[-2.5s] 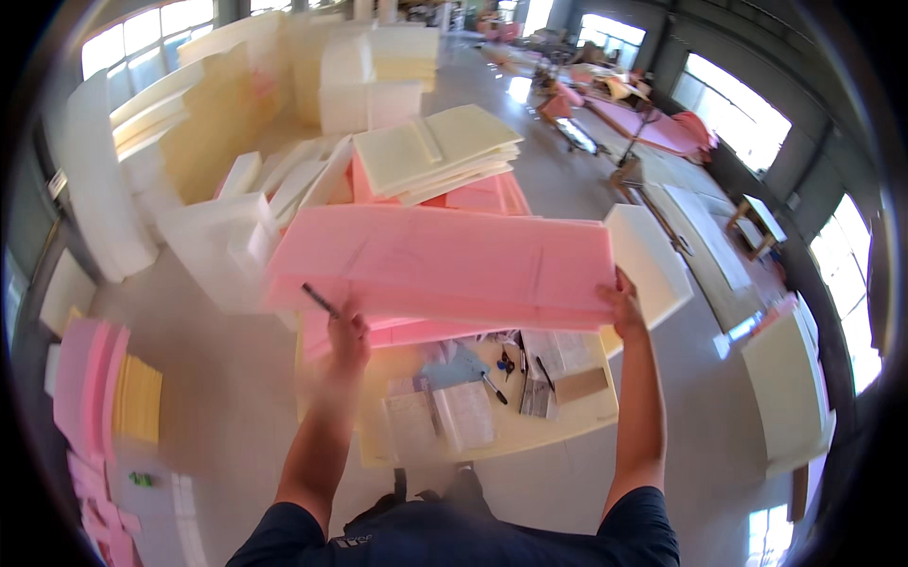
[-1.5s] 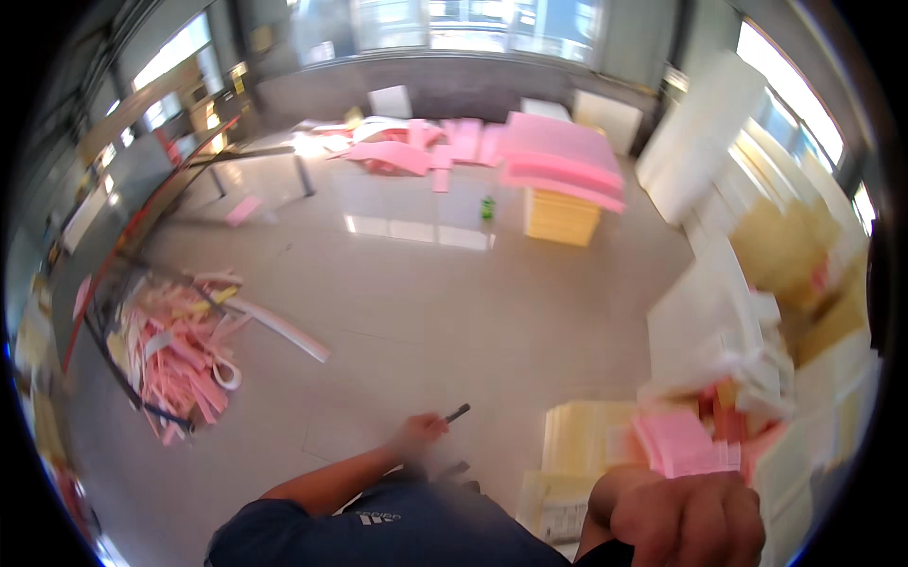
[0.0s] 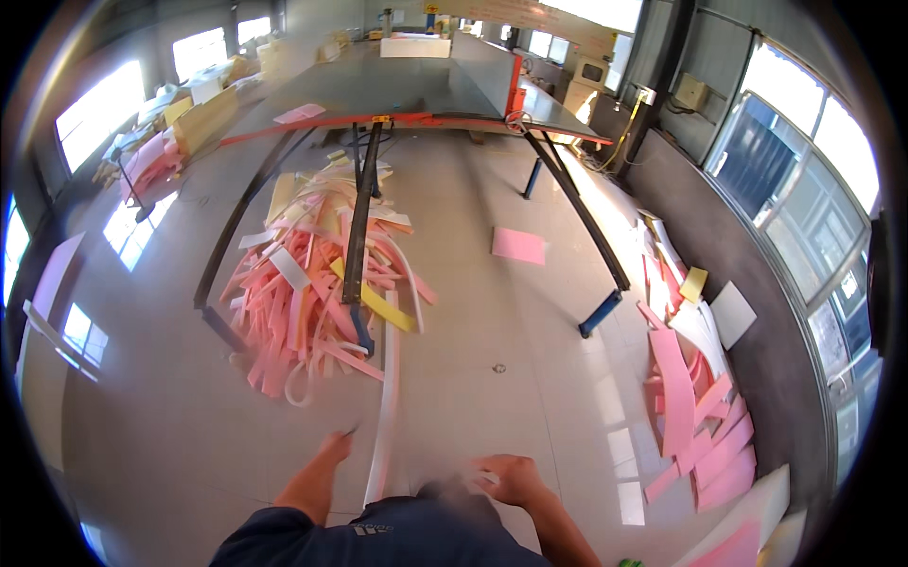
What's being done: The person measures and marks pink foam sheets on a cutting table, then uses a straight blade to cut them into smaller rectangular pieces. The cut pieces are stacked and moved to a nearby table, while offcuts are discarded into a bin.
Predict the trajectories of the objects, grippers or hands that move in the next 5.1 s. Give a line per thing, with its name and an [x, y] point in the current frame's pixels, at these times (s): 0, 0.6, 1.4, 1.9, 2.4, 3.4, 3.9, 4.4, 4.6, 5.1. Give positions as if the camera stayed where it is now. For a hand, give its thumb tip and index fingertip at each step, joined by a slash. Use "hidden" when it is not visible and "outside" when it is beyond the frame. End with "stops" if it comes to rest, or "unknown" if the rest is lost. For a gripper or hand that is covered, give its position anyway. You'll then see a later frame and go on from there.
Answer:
small blue tape measure: hidden hidden [387, 100] [387, 100] [387, 100] [360, 109] [349, 167] stops
small pink foam sheet: hidden hidden [300, 104] [300, 104] [300, 104] [300, 104] [300, 104] [300, 104] [300, 104] [291, 122]
left hand: [347, 438]/[343, 441] [398, 310]/[393, 314] [368, 177]/[361, 180] [349, 174]/[347, 176] [348, 184]/[344, 187] [374, 163]/[374, 169] [425, 176]/[429, 182] [367, 161]/[366, 165] [373, 149]/[372, 153] [377, 138]/[377, 145]
right hand: [475, 477]/[473, 460] [524, 230]/[531, 210] [468, 135]/[467, 134] [431, 106]/[430, 106] [398, 104]/[396, 104] [365, 116]/[361, 113] [354, 174]/[346, 176] [326, 132]/[323, 132] [309, 113]/[315, 112] [297, 114]/[301, 118]

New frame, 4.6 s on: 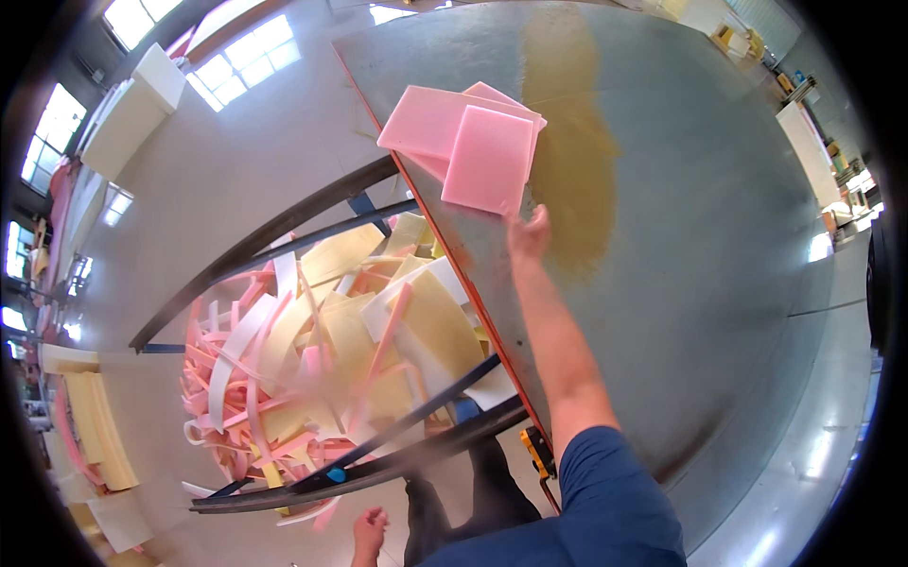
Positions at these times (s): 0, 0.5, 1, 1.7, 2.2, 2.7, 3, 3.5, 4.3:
small pink foam sheet: [488, 160] [474, 158] [432, 229] [362, 329] stops
rectangular pink foam sheet: [428, 125] [428, 125] [428, 125] [464, 124] [549, 368] hidden hidden [690, 477] [692, 472]
rectangular pink foam sheet: [491, 94] [491, 94] [491, 94] [444, 180] [534, 450] [654, 500] [695, 474] [671, 465] hidden
left hand: [381, 517]/[379, 513] [373, 545]/[364, 541] [390, 510]/[381, 502] [387, 534]/[378, 529] [473, 451]/[475, 421] [619, 500]/[628, 484] [653, 493]/[656, 479] [618, 479]/[618, 464] [625, 483]/[635, 465]
right hand: [499, 209]/[529, 210] [491, 162]/[510, 171] [476, 233]/[473, 228] [487, 157]/[498, 162] [588, 412]/[583, 399] [735, 557]/[745, 551] [739, 553]/[757, 545] [641, 516]/[661, 506] [645, 509]/[658, 504]

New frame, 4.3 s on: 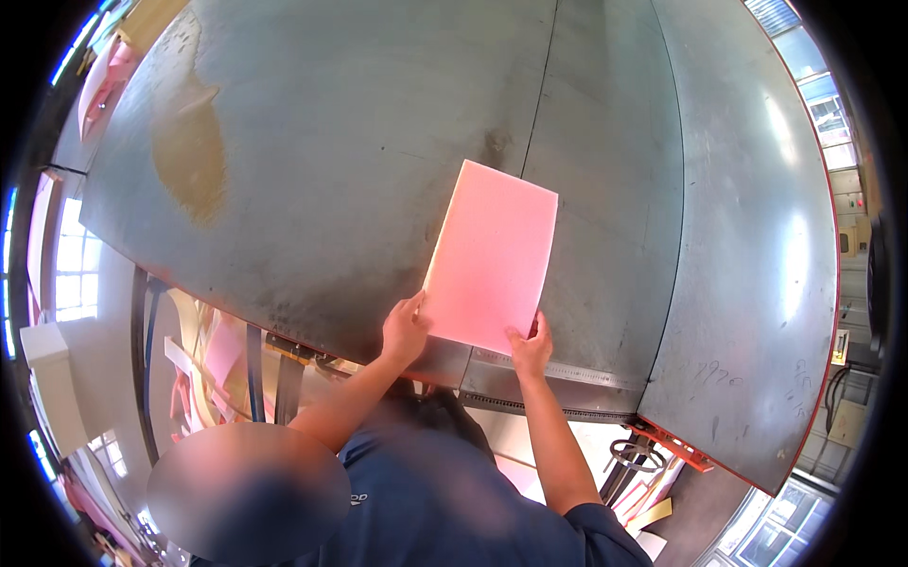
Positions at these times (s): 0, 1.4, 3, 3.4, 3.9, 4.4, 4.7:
rectangular pink foam sheet: [491, 257] [541, 276] [556, 210] [570, 220] [572, 269] [586, 282] [595, 290]
sliding metal cutting table with red edge: [340, 156] [340, 156] [340, 156] [340, 156] [358, 92] [371, 69] [387, 64]
left hand: [426, 320]/[422, 294] [439, 296]/[435, 281] [434, 301]/[428, 278] [435, 293]/[430, 270] [438, 285]/[431, 265] [444, 277]/[440, 258] [450, 278]/[442, 257]
right hand: [509, 327]/[533, 311] [520, 322]/[540, 311] [527, 323]/[538, 311] [527, 318]/[537, 306] [530, 309]/[538, 300] stops

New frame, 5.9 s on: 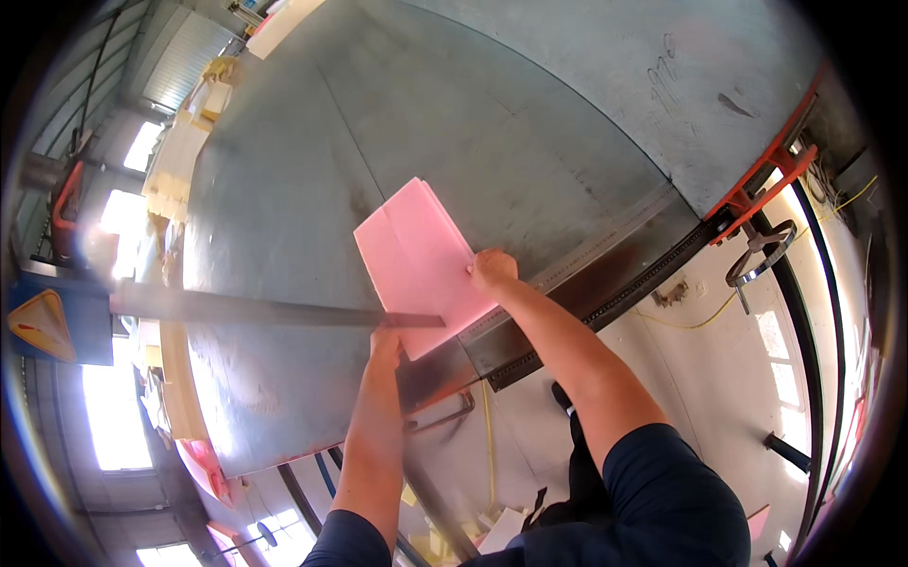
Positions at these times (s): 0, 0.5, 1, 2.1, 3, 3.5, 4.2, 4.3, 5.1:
bunch of pink foam strips: hidden [373, 364] [478, 416] [446, 377] [414, 555] stops
pink foam strip: hidden [546, 279] [487, 472] [372, 423] [377, 558] stops
sliding metal cutting table with red edge: [284, 255] [298, 288] [298, 288] [298, 288] [276, 370] [245, 412] [256, 502] stops
left hand: [401, 321]/[401, 321] [372, 417]/[373, 401] [442, 540]/[446, 529] [383, 521]/[360, 500] outside outside outside outside [421, 565]/[422, 566]
right hand: [473, 269]/[481, 269] [584, 300]/[591, 306] [526, 502]/[532, 506] [396, 459]/[389, 437] [487, 418]/[497, 403] [491, 420]/[497, 402] [312, 493]/[293, 485] [289, 493]/[272, 479] [277, 508]/[268, 487]

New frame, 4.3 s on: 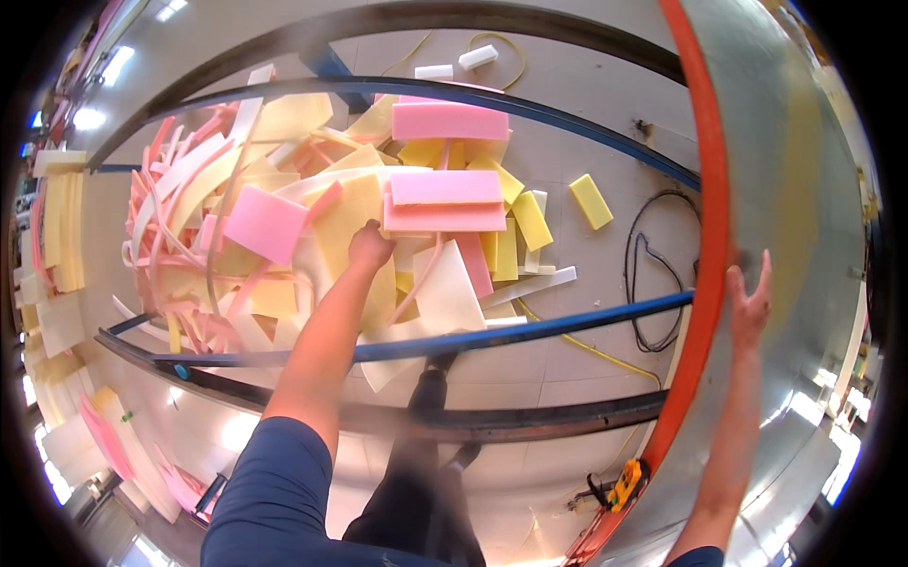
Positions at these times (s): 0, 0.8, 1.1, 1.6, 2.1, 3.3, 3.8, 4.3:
bunch of pink foam strips: [445, 200] [449, 196] [455, 158] [469, 140] [474, 111] [433, 238] [806, 421] [734, 454]
pink foam strip: [450, 120] [450, 120] [450, 120] [450, 120] hidden [503, 310] [799, 481] [697, 517]
left hand: [394, 240]/[376, 226] [416, 202]/[410, 195] [408, 142]/[403, 119] [444, 133]/[434, 127] [440, 115]/[439, 104] [378, 302]/[375, 273] [736, 481]/[751, 444] [710, 464]/[700, 462]
right hand: [739, 268]/[766, 251] [751, 240]/[764, 220] [749, 247]/[766, 226] [737, 246]/[758, 228] [744, 252]/[766, 235] [709, 228]/[735, 211] [757, 495]/[764, 476] [676, 513]/[680, 520]

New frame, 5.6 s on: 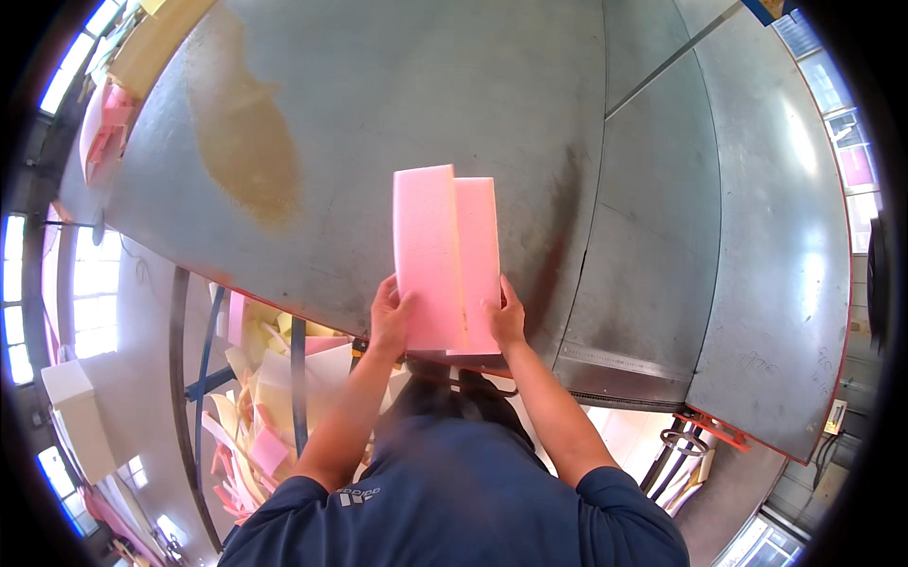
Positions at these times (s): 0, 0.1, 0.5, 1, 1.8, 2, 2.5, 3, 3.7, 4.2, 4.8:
bunch of pink foam strips: [427, 258] [449, 254] [467, 266] [467, 265] [575, 256] [580, 250] [583, 248] [585, 245] [582, 247] [575, 246] [572, 243]
sliding metal cutting table with red edge: [376, 128] [376, 128] [376, 128] [376, 128] [376, 128] [376, 128] [376, 128] [490, 109] [479, 133] [468, 134] [447, 143]
left hand: [414, 292]/[405, 275] [438, 290]/[428, 272] [458, 295]/[448, 281] [455, 301]/[435, 283] [553, 279]/[549, 259] [557, 271]/[551, 252] [557, 276]/[555, 254] [562, 270]/[555, 252] [556, 265]/[554, 251] [546, 256]/[541, 243] [552, 245]/[544, 234]
right hand: [487, 301]/[501, 277] [492, 300]/[505, 278] [491, 299]/[498, 283] [484, 302]/[496, 289] [583, 292]/[595, 281] [587, 285]/[596, 274] [599, 280]/[602, 269] [598, 280]/[605, 268] [592, 274]/[597, 266] [586, 268]/[593, 268] [584, 263]/[587, 266]

